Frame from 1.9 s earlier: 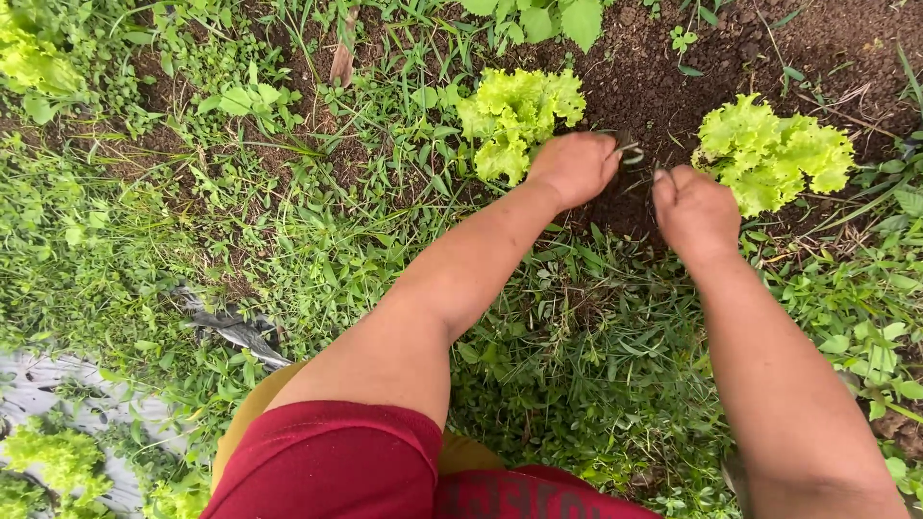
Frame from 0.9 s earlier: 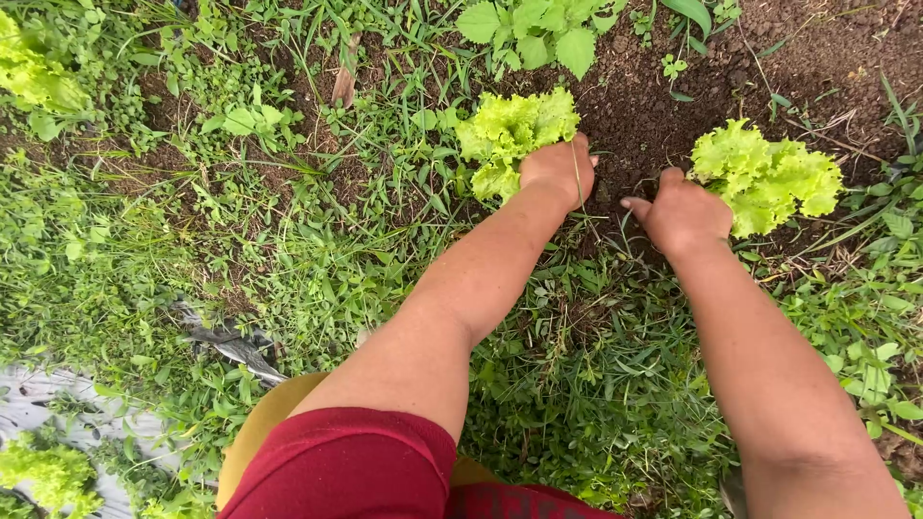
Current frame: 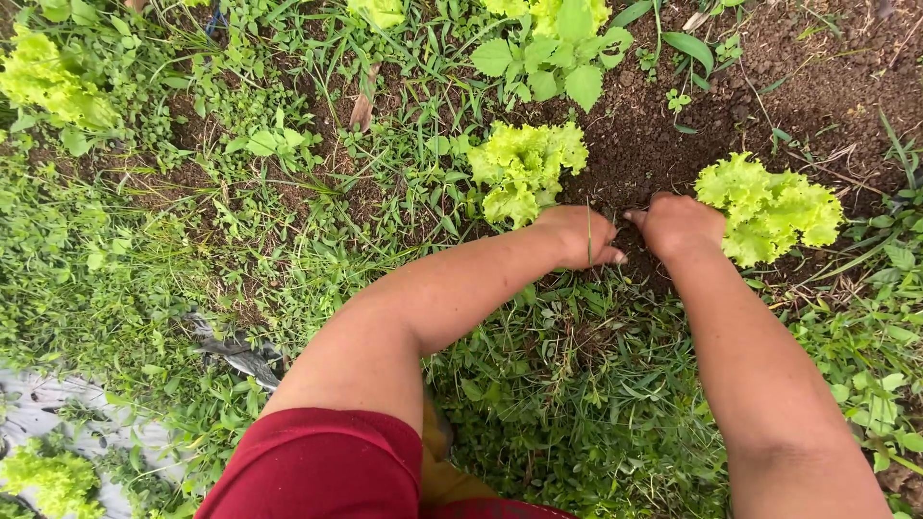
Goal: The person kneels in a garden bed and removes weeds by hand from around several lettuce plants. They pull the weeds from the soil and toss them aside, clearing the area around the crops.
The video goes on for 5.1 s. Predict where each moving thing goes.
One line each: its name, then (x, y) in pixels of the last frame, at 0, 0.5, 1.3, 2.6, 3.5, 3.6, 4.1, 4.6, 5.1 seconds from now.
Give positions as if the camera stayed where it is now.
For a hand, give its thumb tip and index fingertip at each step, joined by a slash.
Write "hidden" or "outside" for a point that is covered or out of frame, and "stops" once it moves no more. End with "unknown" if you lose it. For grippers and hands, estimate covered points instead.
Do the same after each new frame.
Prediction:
small broadleaf weed: (447, 146) (447, 146) (447, 146) (447, 146) (447, 146) (447, 146) (448, 133) (416, 130) (381, 129)
left hand: (620, 251)/(607, 246) (527, 232)/(521, 221) (476, 190)/(525, 179) (408, 186)/(408, 179) (442, 168)/(435, 151) (465, 171)/(447, 142) (460, 145)/(452, 147) (424, 141)/(431, 126) (415, 149)/(400, 158)
right hand: (629, 210)/(660, 214) (642, 227)/(666, 236) (652, 217)/(670, 224) (491, 222)/(509, 236) (459, 267)/(465, 247) (462, 279)/(477, 261) (489, 210)/(500, 218) (479, 224)/(496, 224) (492, 222)/(517, 236)

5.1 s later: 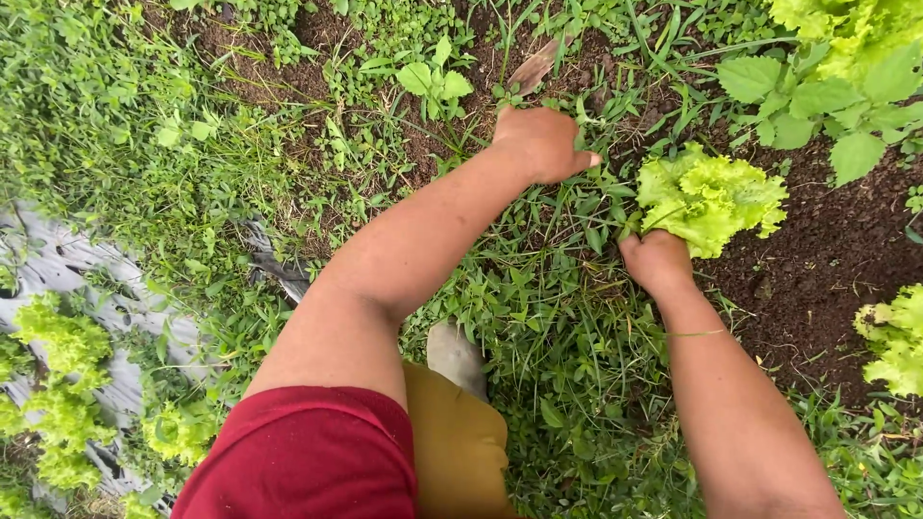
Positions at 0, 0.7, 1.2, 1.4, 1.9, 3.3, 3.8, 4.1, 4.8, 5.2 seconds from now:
small pale green weed sprig: hidden hidden hidden hidden hidden (564, 109) (549, 91) (570, 106) (605, 145) (593, 148)
left hand: (595, 155)/(562, 153) (535, 134)/(542, 122) (580, 176)/(519, 178) (574, 168)/(528, 182) (553, 182)/(534, 180) (588, 136)/(539, 126) (552, 122)/(546, 135) (575, 136)/(557, 141) (583, 179)/(583, 167) (619, 237)/(573, 175)
right hand: (621, 248)/(634, 267) (625, 252)/(651, 275) (611, 255)/(613, 265) (608, 259)/(608, 268) (612, 268)/(622, 279) (620, 269)/(627, 290) stops

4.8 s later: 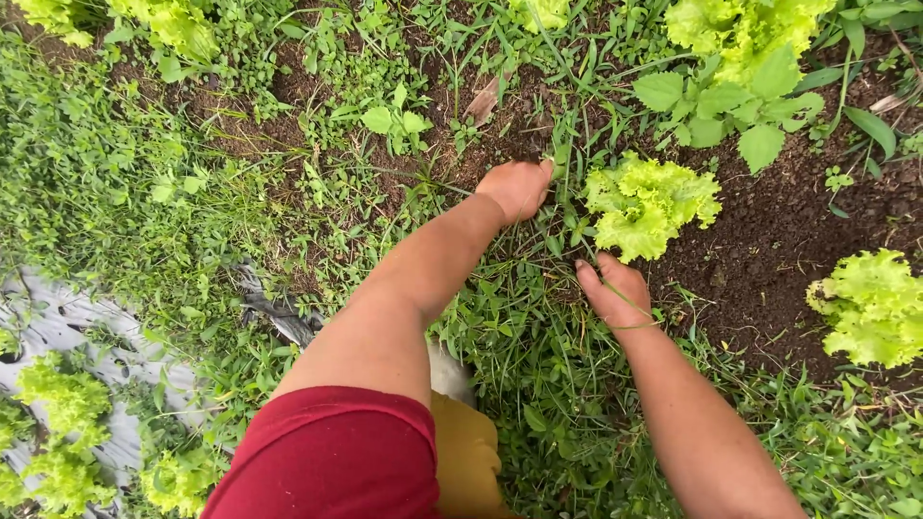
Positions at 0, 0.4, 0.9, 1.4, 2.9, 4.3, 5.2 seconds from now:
small pale green weed sprig: (557, 156) (537, 156) hidden hidden hidden hidden hidden
left hand: (541, 188)/(541, 177) (569, 233)/(525, 183) (545, 201)/(547, 189) (536, 202)/(516, 198) (519, 190)/(521, 173) (534, 169)/(534, 171) (499, 179)/(495, 177)
right hand: (579, 263)/(596, 284) (581, 263)/(594, 284) (579, 264)/(596, 279) (557, 241)/(582, 257) (527, 228)/(566, 187) (541, 217)/(549, 203) (494, 228)/(488, 227)

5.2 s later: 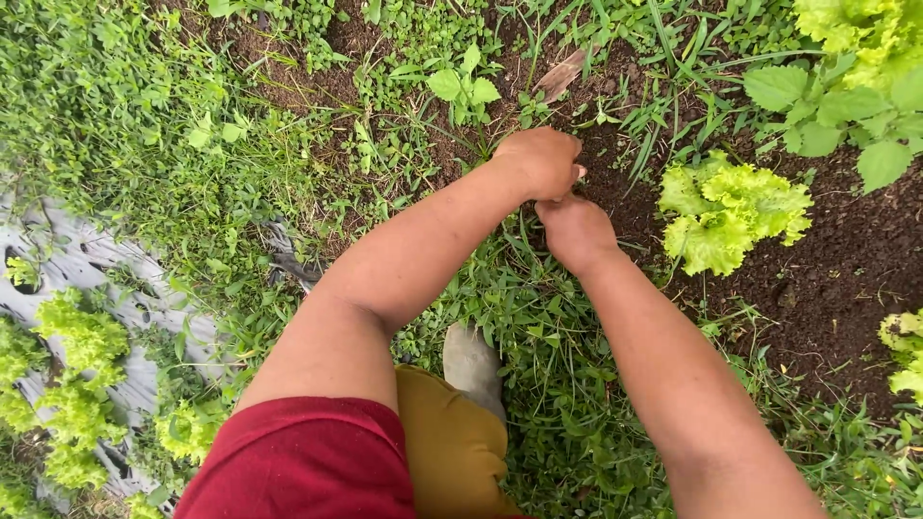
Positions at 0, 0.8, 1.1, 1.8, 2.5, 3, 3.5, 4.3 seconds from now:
handful of thin weeds with roots: hidden hidden hidden (582, 231) (921, 257) (779, 182) (737, 168) (701, 148)
left hand: (576, 169)/(568, 166) (591, 171)/(595, 163) (554, 180)/(577, 156) (613, 186)/(561, 184) (755, 229)/(768, 168) (693, 317)/(727, 268) (705, 329)/(755, 284) (694, 328)/(711, 287)
right hand: (553, 218)/(545, 217) (612, 217)/(617, 205) (569, 267)/(562, 260) (576, 252)/(579, 259) (872, 255)/(892, 285) (787, 214)/(795, 206) (738, 175)/(748, 161) (662, 180)/(704, 140)

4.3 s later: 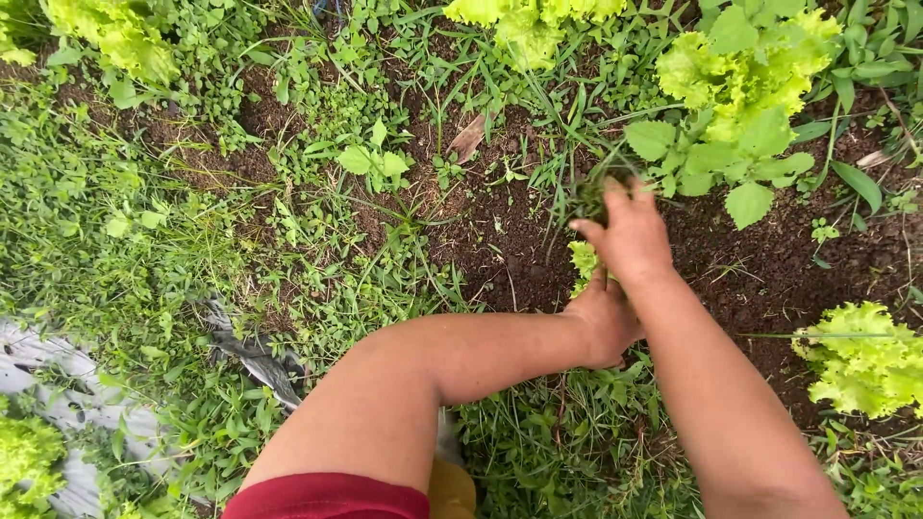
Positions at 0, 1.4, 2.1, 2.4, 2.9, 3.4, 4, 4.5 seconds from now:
long-bladed grass tuft: (562, 127) (562, 127) (547, 123) (547, 118) (547, 164) (650, 136) (656, 164) (634, 195)
handful of thin weeds with roots: (603, 190) (651, 157) hidden hidden hidden hidden hidden hidden
left hand: (621, 362)/(632, 319) (588, 210)/(575, 210) (557, 236)/(547, 231) (552, 238)/(543, 234) (547, 232)/(537, 227) (542, 230)/(531, 223) (544, 211)/(532, 207) (585, 233)/(578, 208)
right hand: (573, 223)/(604, 182) (635, 169)/(642, 166) (559, 161)/(574, 127) (557, 143)/(567, 144) (560, 188)/(564, 161) (626, 158)/(640, 155) (627, 197)/(646, 189) (634, 233)/(636, 216)

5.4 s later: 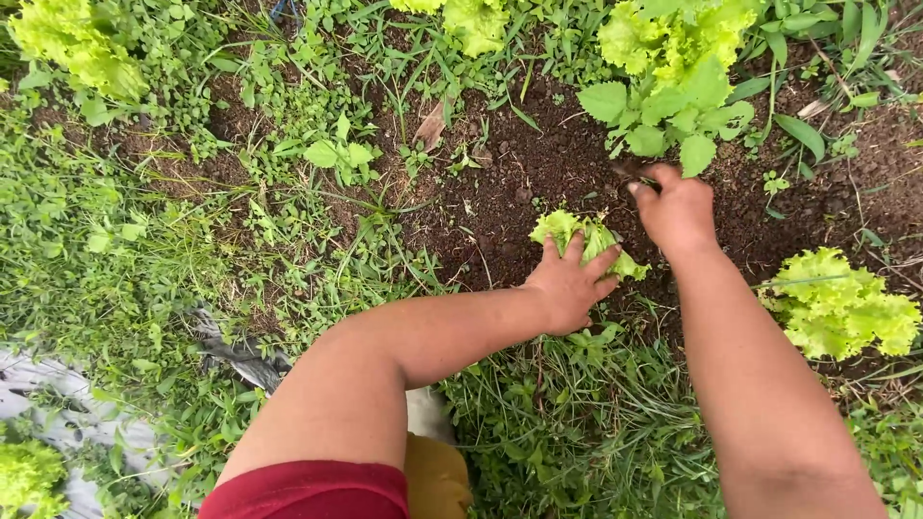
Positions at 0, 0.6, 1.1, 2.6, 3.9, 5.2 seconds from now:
left hand: (588, 322)/(611, 280) (590, 324)/(620, 283) (581, 328)/(615, 291) (570, 223)/(597, 215) (580, 187)/(622, 158) (593, 251)/(630, 240)
right hand: (631, 200)/(634, 187) (610, 178)/(611, 165) (573, 189)/(571, 185) (648, 243)/(636, 208) (563, 264)/(567, 242) (647, 324)/(657, 295)

